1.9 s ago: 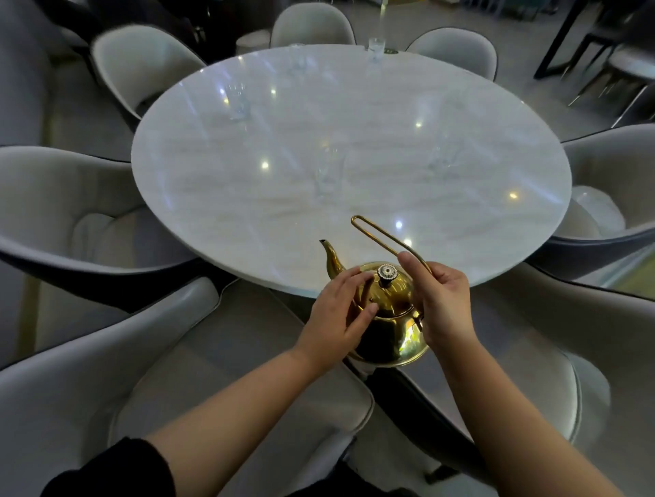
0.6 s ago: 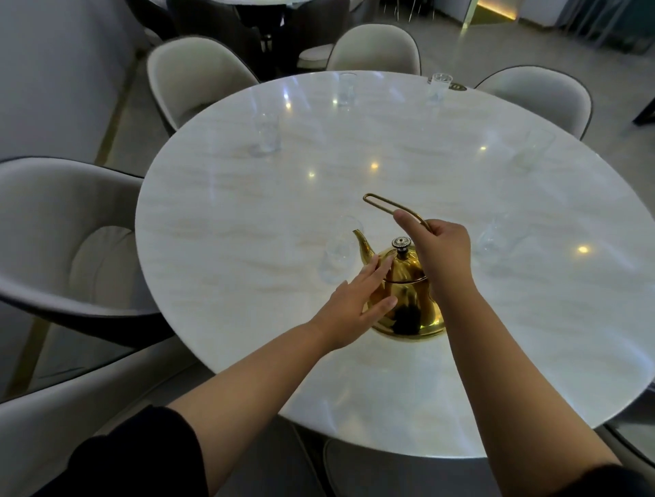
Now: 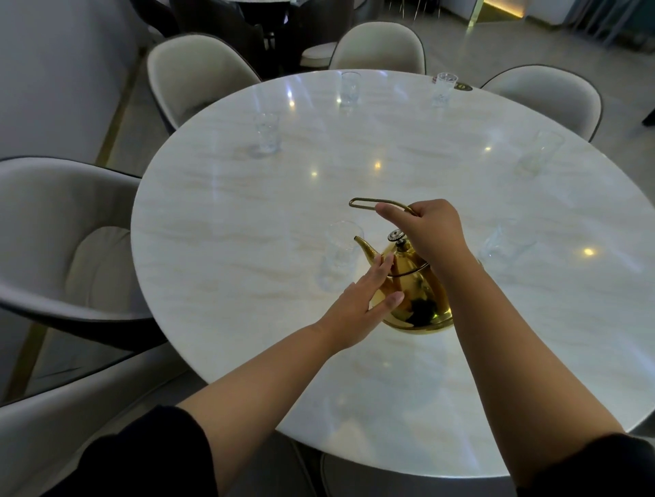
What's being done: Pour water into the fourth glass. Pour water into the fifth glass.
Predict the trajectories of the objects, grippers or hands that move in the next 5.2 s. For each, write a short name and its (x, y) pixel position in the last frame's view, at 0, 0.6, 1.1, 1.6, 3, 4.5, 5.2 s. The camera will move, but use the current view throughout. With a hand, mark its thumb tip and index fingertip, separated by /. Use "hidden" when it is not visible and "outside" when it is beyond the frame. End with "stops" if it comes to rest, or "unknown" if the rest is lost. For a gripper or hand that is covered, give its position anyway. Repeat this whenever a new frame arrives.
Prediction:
gold metal kettle: (413, 281) (423, 272) (424, 271) (423, 270) (422, 265) (417, 357) outside
left hand: (404, 290)/(393, 249) (405, 285)/(394, 244) (404, 282)/(394, 243) (403, 281)/(393, 242) (400, 279)/(391, 239) (400, 348)/(406, 311) outside
right hand: (378, 202)/(408, 231) (369, 201)/(403, 226) (368, 199)/(401, 224) (363, 201)/(396, 225) (355, 202)/(384, 226) (435, 286)/(451, 334) outside

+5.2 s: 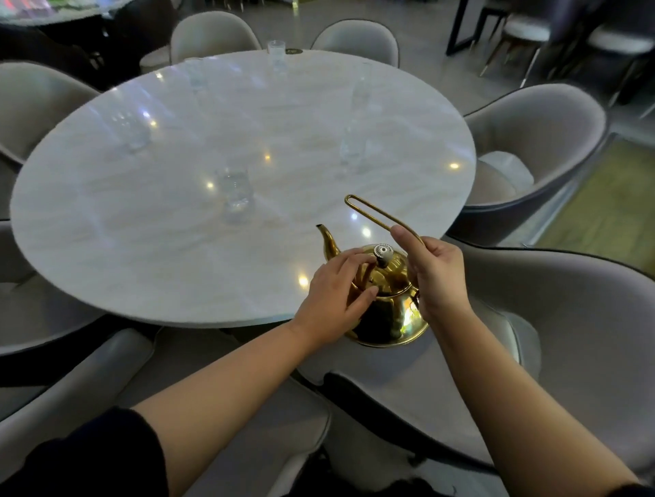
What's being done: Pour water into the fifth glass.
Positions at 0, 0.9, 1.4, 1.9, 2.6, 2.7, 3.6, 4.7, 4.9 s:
gold metal kettle: (384, 294) outside (647, 228) (632, 172) (586, 116) (571, 114) (459, 88) (420, 86) (421, 85)
left hand: (377, 284)/(374, 256) (650, 276)/(625, 242) (623, 222)/(601, 202) (609, 174)/(588, 156) (572, 127)/(548, 114) (558, 126)/(534, 113) (458, 101)/(437, 91) (422, 102)/(399, 93) (422, 101)/(399, 93)
right hand: (393, 228)/(420, 265) outside outside (641, 119)/outside (584, 71)/(605, 83) (568, 69)/(588, 82) (443, 51)/(454, 69) (390, 63)/(400, 73) (389, 64)/(405, 67)

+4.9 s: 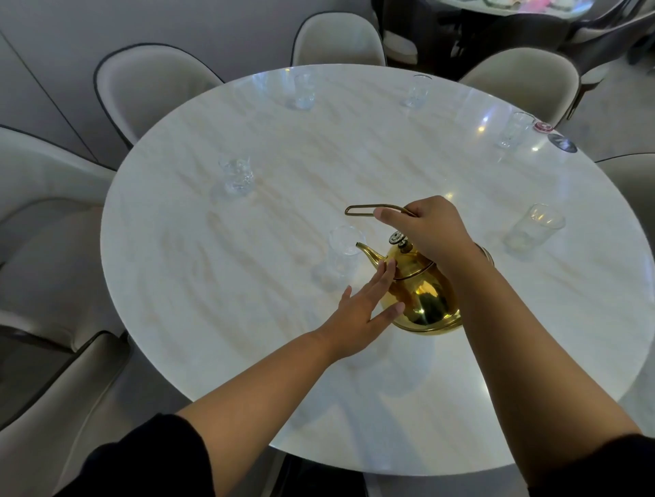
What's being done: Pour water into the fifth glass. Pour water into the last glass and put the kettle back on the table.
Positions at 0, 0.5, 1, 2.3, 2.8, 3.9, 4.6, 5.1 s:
gold metal kettle: (420, 282) (423, 279) (424, 276) (427, 273) (428, 271) (423, 297) (458, 441) outside
left hand: (403, 300)/(394, 258) (402, 299)/(395, 257) (402, 297)/(393, 255) (403, 294)/(395, 254) (403, 294)/(396, 254) (410, 302)/(405, 265) (433, 429)/(433, 377) outside
right hand: (375, 206)/(405, 235) (370, 207)/(399, 234) (365, 207)/(391, 234) (361, 207)/(387, 230) (361, 207)/(388, 231) (421, 226)/(445, 261) (491, 358)/(517, 421) outside

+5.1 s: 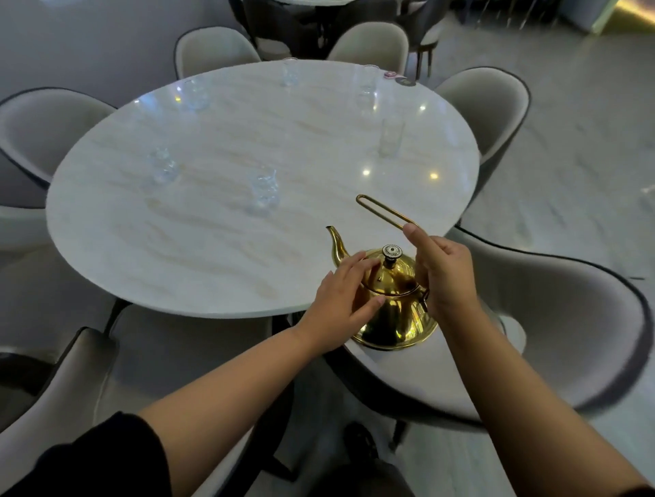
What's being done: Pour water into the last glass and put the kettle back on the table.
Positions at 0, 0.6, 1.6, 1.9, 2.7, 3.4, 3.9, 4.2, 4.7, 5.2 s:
gold metal kettle: (392, 297) (578, 286) (634, 163) (600, 130) (508, 84) (456, 72) (443, 67) (441, 65) stops
left hand: (385, 293)/(379, 255) (571, 276)/(549, 237) (615, 158)/(596, 141) (583, 131)/(560, 118) (501, 95)/(482, 83) (456, 91)/(434, 80) (447, 86)/(424, 78) (446, 85)/(425, 75) stops
right hand: (405, 226)/(426, 261) (602, 211)/(635, 249) (641, 113)/outside (612, 79)/(623, 100) (495, 50)/(518, 56) (435, 46)/(455, 45) (423, 52)/(428, 59) (420, 57)/(428, 57) stops

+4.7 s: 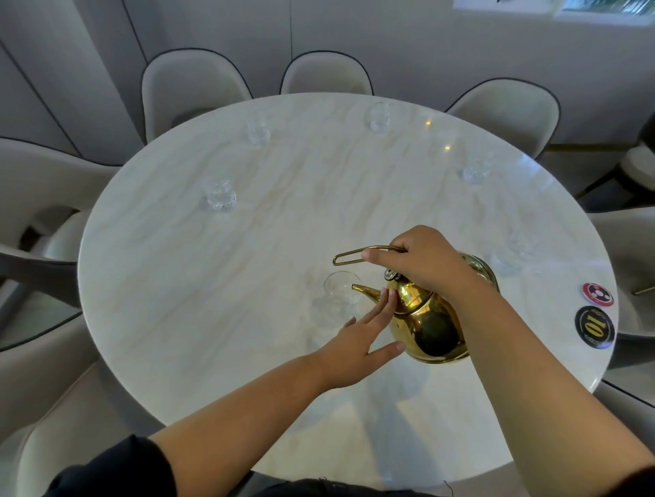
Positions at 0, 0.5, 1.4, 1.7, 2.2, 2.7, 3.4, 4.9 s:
gold metal kettle: (430, 308) (430, 304) (431, 299) (430, 297) (430, 296) (430, 301) (443, 329) (368, 164)
left hand: (406, 341)/(397, 288) (407, 338)/(397, 286) (406, 334)/(395, 283) (405, 332)/(393, 281) (404, 332)/(392, 281) (405, 334)/(395, 283) (423, 351)/(421, 298) (364, 187)/(362, 146)
right hand: (361, 248)/(401, 268) (358, 247)/(399, 266) (353, 247)/(394, 262) (350, 247)/(393, 260) (349, 247)/(393, 262) (357, 246)/(401, 263) (434, 258)/(472, 298) (385, 124)/(397, 139)

